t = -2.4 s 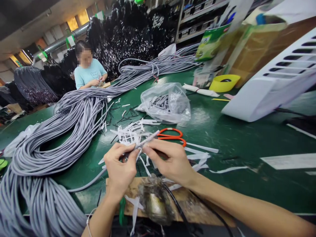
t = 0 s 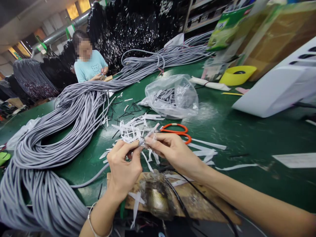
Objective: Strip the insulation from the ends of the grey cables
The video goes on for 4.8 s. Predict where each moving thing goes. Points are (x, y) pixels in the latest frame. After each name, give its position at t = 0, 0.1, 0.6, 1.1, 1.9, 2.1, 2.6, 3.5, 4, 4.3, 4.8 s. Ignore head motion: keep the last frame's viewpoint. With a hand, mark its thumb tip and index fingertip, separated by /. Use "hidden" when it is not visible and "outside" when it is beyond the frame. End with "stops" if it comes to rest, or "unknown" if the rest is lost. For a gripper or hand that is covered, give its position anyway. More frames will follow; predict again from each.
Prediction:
grey cable: (140, 143) (140, 143) (138, 146) (128, 140) (128, 138) (124, 137) (130, 143) (133, 139) (136, 142) stops
left hand: (138, 145)/(143, 145) (139, 145)/(142, 143) (138, 146)/(142, 144) (134, 137)/(135, 144) (136, 138)/(131, 137) (128, 135)/(125, 133) (138, 141)/(121, 148) (137, 141)/(135, 137) (140, 143)/(143, 143) (139, 143)/(142, 146) (139, 144)/(142, 139)
right hand: (144, 139)/(150, 152) (145, 138)/(150, 150) (149, 145)/(145, 151) (138, 138)/(147, 129) (133, 136)/(135, 140) (137, 139)/(138, 144) unknown

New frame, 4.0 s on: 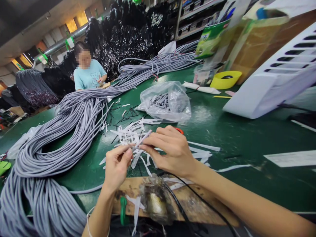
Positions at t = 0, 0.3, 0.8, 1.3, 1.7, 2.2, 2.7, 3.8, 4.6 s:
grey cable: (132, 147) (132, 149) (133, 149) (126, 144) (133, 147) (132, 148) (130, 149) (132, 148) (137, 151)
left hand: (136, 148)/(139, 148) (135, 148)/(139, 151) (136, 149)/(139, 144) (128, 143)/(127, 139) (134, 148)/(132, 145) (134, 148)/(132, 143) (133, 149)/(121, 157) (131, 149)/(132, 151) (134, 152)/(137, 155)
right hand: (140, 143)/(143, 147) (138, 143)/(144, 151) (135, 150)/(142, 159) (140, 154)/(147, 151) (140, 151)/(139, 146) (141, 143)/(141, 145) (161, 125)/(162, 128) (146, 145)/(146, 149) (140, 144)/(145, 153)

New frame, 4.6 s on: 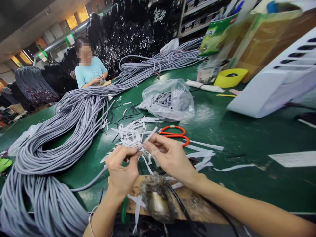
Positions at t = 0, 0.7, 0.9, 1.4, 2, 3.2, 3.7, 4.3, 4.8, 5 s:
grey cable: (139, 149) (144, 153) (139, 151) (141, 151) (129, 149) (132, 145) (134, 147) (137, 151) (131, 154) (130, 158)
left hand: (136, 150)/(139, 154) (142, 156)/(137, 163) (140, 152)/(124, 156) (143, 155)/(127, 154) (134, 149)/(116, 154) (135, 143)/(138, 144) (135, 145)/(141, 146) (142, 150)/(143, 150) (128, 144)/(131, 153) (124, 141)/(124, 154)
right hand: (143, 142)/(148, 152) (174, 113)/(176, 124) (155, 140)/(144, 124) (146, 143)/(132, 129) (166, 127)/(171, 125) (144, 142)/(147, 145) (144, 142)/(145, 147) (146, 146)/(146, 152) (136, 154)/(136, 151) (138, 154)/(139, 164)

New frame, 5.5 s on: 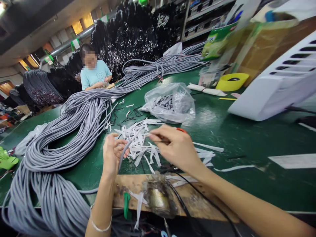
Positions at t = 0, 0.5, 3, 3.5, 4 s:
grey cable: (123, 153) (140, 146) hidden hidden (127, 148)
black smartphone: (309, 122) (309, 122) hidden hidden outside
left hand: (117, 134)/(116, 137) (141, 147)/(128, 142) unknown
right hand: (153, 134)/(149, 138) (139, 144)/(136, 141) unknown

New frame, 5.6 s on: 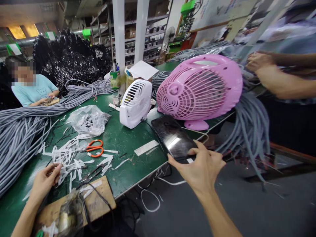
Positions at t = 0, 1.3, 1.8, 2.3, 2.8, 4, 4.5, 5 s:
grey cable: (55, 171) (48, 173) (53, 169) (47, 170) (56, 175) (46, 168) stops
black smartphone: (174, 138) (103, 138) stops
left hand: (65, 165)/(62, 167) (56, 168)/(60, 163) (56, 166)/(59, 161) (46, 167)/(58, 166) (58, 173)/(67, 171) (44, 167)/(56, 166) (48, 170)/(57, 167) (47, 171)/(57, 169)
right hand: (172, 152)/(190, 141) (116, 164)/(116, 163) (81, 170)/(82, 173) (61, 155)/(67, 157) (55, 165)/(69, 170) (59, 159)/(59, 164) (60, 157)/(60, 159) (61, 156)/(62, 159)

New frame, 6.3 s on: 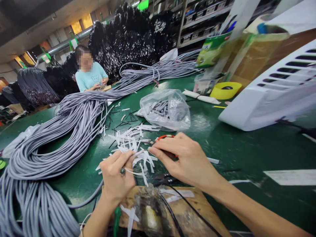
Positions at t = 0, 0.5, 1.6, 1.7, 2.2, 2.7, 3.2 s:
left hand: (131, 156)/(136, 154) (134, 156)/(139, 160) (130, 153)/(135, 161) (130, 153)/(135, 162) (130, 153)/(136, 161) (132, 155)/(137, 164) (130, 155)/(135, 162)
right hand: (149, 147)/(156, 157) (149, 149)/(144, 147) (148, 145)/(145, 146) (148, 145)/(146, 145) (149, 148)/(146, 150) (149, 146)/(143, 143) (149, 157)/(143, 157)

